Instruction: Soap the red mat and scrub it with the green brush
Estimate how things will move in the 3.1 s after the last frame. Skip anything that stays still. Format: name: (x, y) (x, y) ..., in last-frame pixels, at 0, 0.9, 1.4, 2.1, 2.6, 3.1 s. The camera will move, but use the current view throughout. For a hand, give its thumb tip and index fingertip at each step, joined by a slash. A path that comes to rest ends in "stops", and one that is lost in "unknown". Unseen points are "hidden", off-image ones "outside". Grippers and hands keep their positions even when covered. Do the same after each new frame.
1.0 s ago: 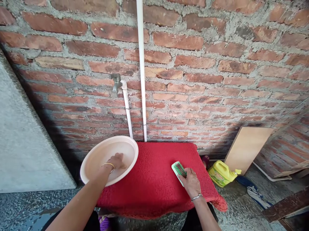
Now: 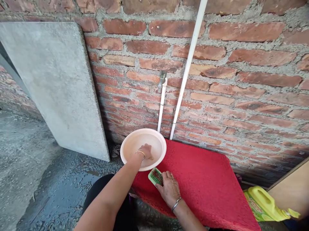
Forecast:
green scrub brush: (156, 178) (193, 191) (191, 180) (230, 182) (168, 168) (218, 169)
left hand: (151, 160)/(150, 150) (151, 160)/(150, 151) (152, 161)/(150, 152) (151, 160)/(150, 152) (153, 153)/(151, 150) (152, 155)/(150, 151)
right hand: (160, 183)/(161, 178) (194, 195)/(197, 192) (193, 185)/(195, 182) (229, 182)/(232, 185) (171, 173)/(172, 169) (218, 170)/(220, 172)

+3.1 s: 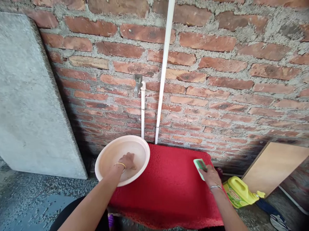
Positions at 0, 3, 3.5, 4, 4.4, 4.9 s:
green scrub brush: (201, 167) (211, 185) (227, 200) (235, 211) (218, 217) (205, 210)
right hand: (201, 169)/(203, 170) (210, 189)/(215, 186) (222, 200)/(229, 202) (229, 211)/(238, 214) (215, 221)/(224, 220) (205, 216)/(213, 215)

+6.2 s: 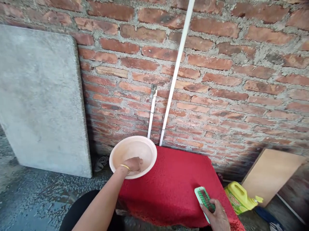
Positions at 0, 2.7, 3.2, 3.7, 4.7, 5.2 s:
green scrub brush: (204, 200) (189, 193) (179, 191) (178, 185) (184, 194) (214, 195)
right hand: (203, 203)/(209, 203) (186, 197)/(192, 196) (180, 197)/(183, 194) (179, 190)/(183, 188) (187, 200)/(190, 197) (211, 197)/(218, 199)

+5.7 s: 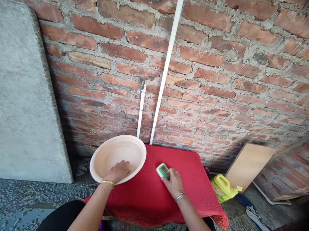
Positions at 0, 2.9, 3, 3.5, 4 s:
green scrub brush: (164, 172) (184, 168) (165, 169) (167, 158) (202, 166)
right hand: (165, 178)/(167, 175) (183, 170)/(187, 171) (166, 172)/(170, 170) (166, 161)/(169, 159) (198, 165)/(203, 166)

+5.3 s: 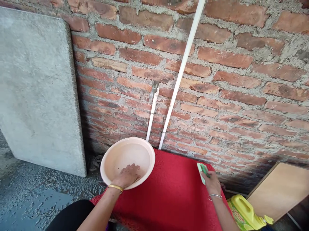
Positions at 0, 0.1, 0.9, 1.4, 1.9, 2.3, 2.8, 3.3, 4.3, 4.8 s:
green scrub brush: (203, 172) (192, 168) (160, 153) (205, 167) (159, 166) (169, 166) (217, 183) (151, 181) (222, 197) (153, 192)
right hand: (202, 171)/(204, 173) (192, 168)/(194, 169) (161, 158)/(161, 151) (204, 168)/(207, 164) (160, 171)/(161, 163) (170, 172)/(171, 163) (214, 184)/(220, 181) (154, 187)/(154, 176) (218, 196)/(223, 195) (153, 199)/(155, 183)

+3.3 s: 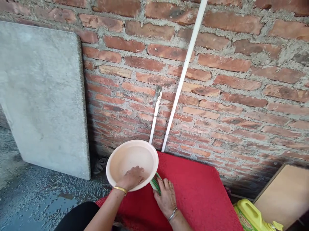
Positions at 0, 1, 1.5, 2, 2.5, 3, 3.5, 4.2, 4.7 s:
green scrub brush: (155, 184) (227, 200) (158, 195) (165, 196) (225, 213) (237, 219) (154, 204) (223, 218) (236, 213)
right hand: (159, 189)/(158, 178) (224, 199)/(228, 198) (157, 202)/(159, 186) (165, 202)/(167, 187) (224, 214)/(230, 209) (230, 218)/(237, 213) (153, 215)/(155, 198) (222, 219)/(227, 213) (230, 212)/(237, 212)

